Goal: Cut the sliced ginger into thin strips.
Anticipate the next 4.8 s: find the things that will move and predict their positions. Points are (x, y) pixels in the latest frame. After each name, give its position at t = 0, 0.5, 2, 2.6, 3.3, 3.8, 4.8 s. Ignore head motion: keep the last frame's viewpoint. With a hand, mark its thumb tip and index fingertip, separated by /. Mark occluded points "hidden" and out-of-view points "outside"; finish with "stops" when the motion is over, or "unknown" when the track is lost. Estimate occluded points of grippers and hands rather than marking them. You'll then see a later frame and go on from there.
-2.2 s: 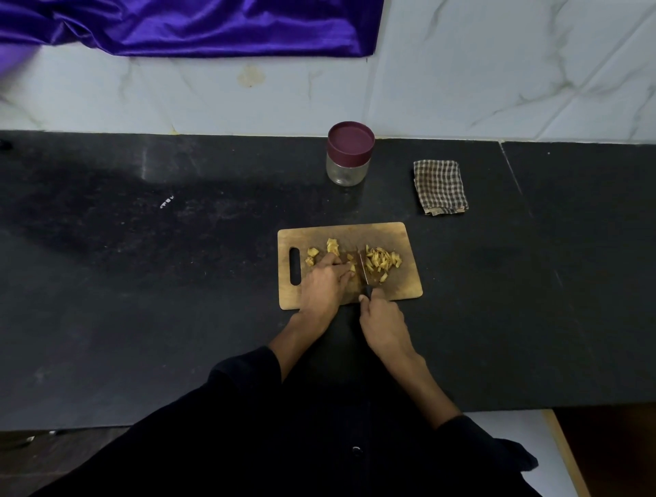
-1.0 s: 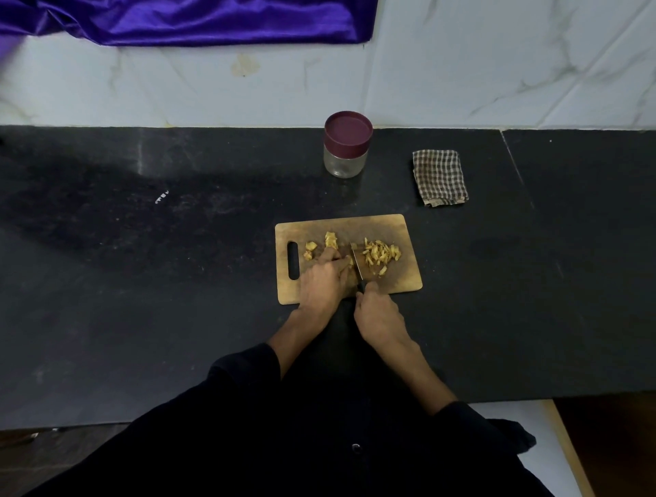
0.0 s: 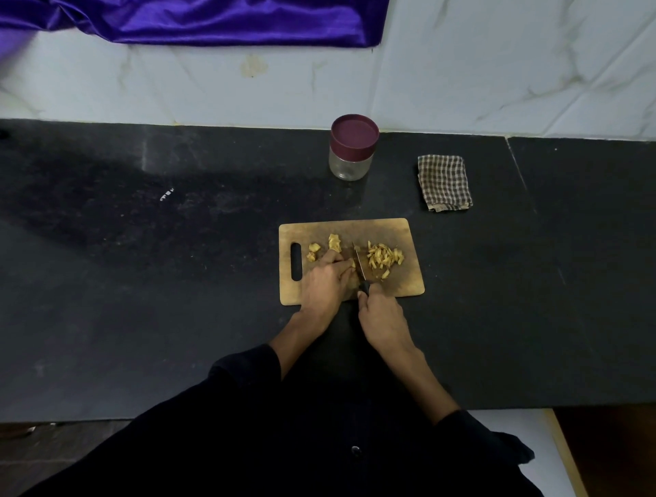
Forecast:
black-handled knife: (363, 276) (359, 273) (366, 292) (368, 278) (360, 279) (364, 280) (387, 282)
right hand: (359, 290)/(364, 292) (359, 292)/(363, 293) (366, 306)/(371, 309) (363, 293)/(366, 300) (358, 298)/(363, 301) (358, 295)/(361, 302) (384, 298)/(387, 303)

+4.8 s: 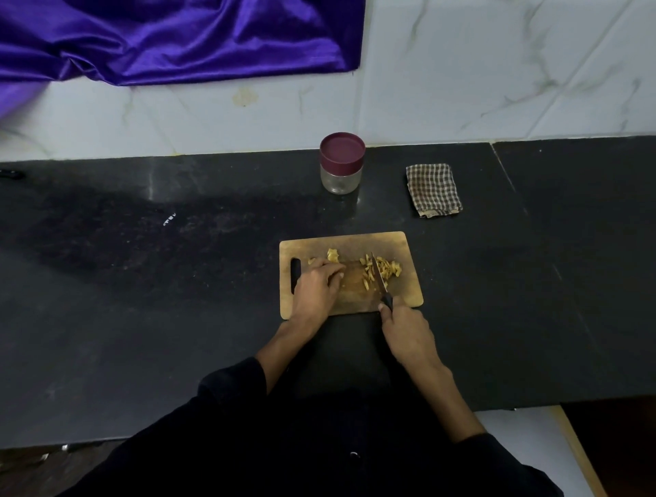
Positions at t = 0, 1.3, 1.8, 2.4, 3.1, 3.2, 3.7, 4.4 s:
ginger slice: hidden hidden hidden hidden (324, 273) (325, 273) (347, 270) (347, 269)
left hand: (339, 274)/(343, 266) (321, 271)/(323, 263) (313, 270)/(305, 261) (317, 270)/(321, 267) (326, 276)/(322, 270) (327, 274)/(324, 266) (346, 263)/(352, 261) (342, 280)/(343, 279)

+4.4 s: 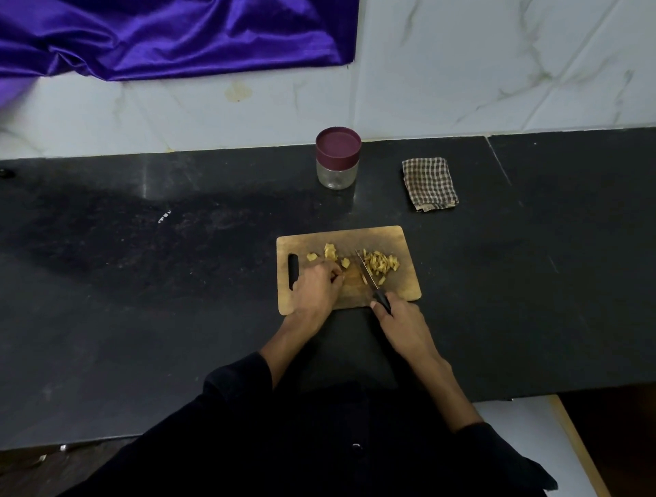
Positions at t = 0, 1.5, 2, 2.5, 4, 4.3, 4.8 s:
black-handled knife: (374, 285) (358, 273) (355, 270) (355, 273) (370, 285) (359, 277) (358, 274)
right hand: (372, 301)/(374, 305) (353, 288)/(357, 295) (351, 283)/(355, 288) (353, 287)/(356, 288) (366, 300)/(370, 307) (356, 293)/(360, 299) (356, 291)/(360, 296)

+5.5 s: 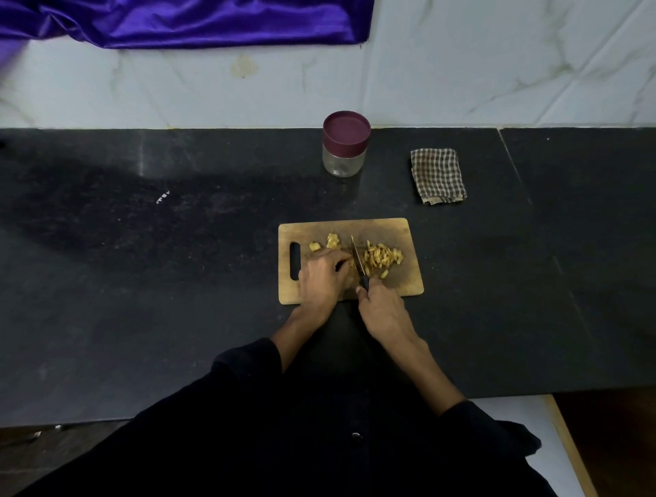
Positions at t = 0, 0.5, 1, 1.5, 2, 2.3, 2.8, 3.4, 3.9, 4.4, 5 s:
black-handled knife: (362, 268) (358, 265) (357, 262) (358, 267) (362, 282) (370, 284) (362, 278) (361, 280) (375, 277) (364, 274) (359, 274)
right hand: (358, 286)/(362, 290) (353, 280)/(356, 287) (353, 278)/(357, 282) (356, 286)/(361, 284) (360, 301)/(365, 303) (362, 301)/(365, 308) (359, 293)/(363, 299) (358, 297)/(363, 304) (367, 293)/(371, 303) (359, 291)/(364, 297) (357, 294)/(363, 293)

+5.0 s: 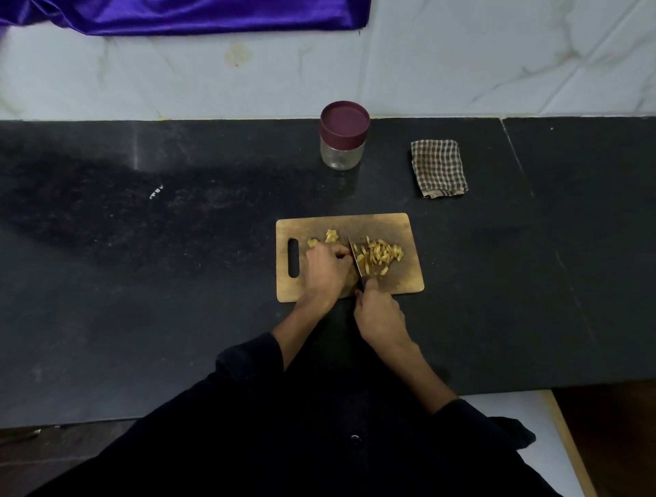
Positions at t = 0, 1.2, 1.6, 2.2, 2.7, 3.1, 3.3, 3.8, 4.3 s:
black-handled knife: (359, 271) (364, 285) (373, 284) (364, 276) (388, 280) (382, 275) (383, 275) (368, 255) (371, 255)
ginger slice: (313, 243) (313, 243) (313, 243) (313, 243) (313, 243) (313, 243) (313, 243) (313, 243) (340, 259)
left hand: (346, 256)/(352, 256) (323, 258)/(336, 241) (320, 261)/(330, 244) (324, 264)/(335, 248) (328, 266)/(337, 253) (337, 260)/(343, 249) (334, 269)/(341, 257) (310, 245)/(306, 233) (335, 255)/(340, 248)
right hand: (356, 291)/(362, 290) (358, 304)/(363, 309) (367, 301)/(372, 305) (363, 289)/(367, 295) (383, 297)/(386, 300) (380, 288)/(386, 295) (384, 287)/(385, 293) (370, 272)/(367, 274) (372, 272)/(368, 272)

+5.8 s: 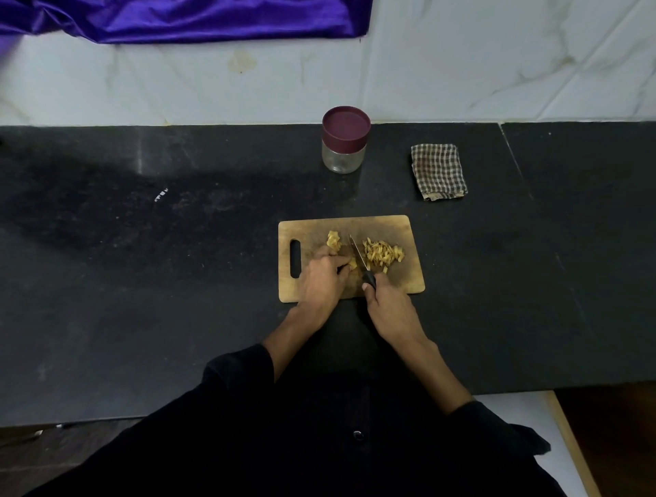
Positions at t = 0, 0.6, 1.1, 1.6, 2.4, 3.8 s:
black-handled knife: (366, 268) (364, 270) (371, 285) (365, 274) (367, 285) (362, 279)
right hand: (363, 282)/(366, 283) (364, 288)/(368, 290) (371, 300)/(375, 306) (363, 289)/(368, 295) (367, 302)/(372, 307) (361, 295)/(367, 299)

